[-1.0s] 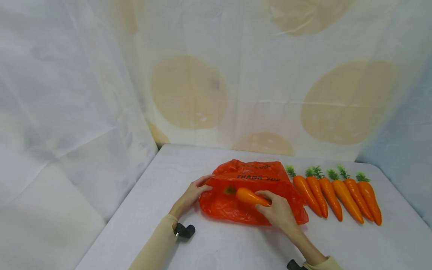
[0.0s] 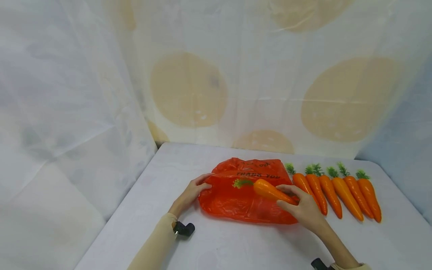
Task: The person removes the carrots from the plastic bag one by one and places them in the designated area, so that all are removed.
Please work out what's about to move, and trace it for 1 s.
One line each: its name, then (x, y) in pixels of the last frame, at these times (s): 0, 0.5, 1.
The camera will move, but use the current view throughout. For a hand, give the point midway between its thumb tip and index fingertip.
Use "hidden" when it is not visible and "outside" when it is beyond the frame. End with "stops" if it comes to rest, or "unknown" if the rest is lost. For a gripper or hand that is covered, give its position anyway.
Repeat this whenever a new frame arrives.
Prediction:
orange carrot with green leaves: (271, 192) (294, 182) hidden
right hand: (277, 194) (301, 185) unknown

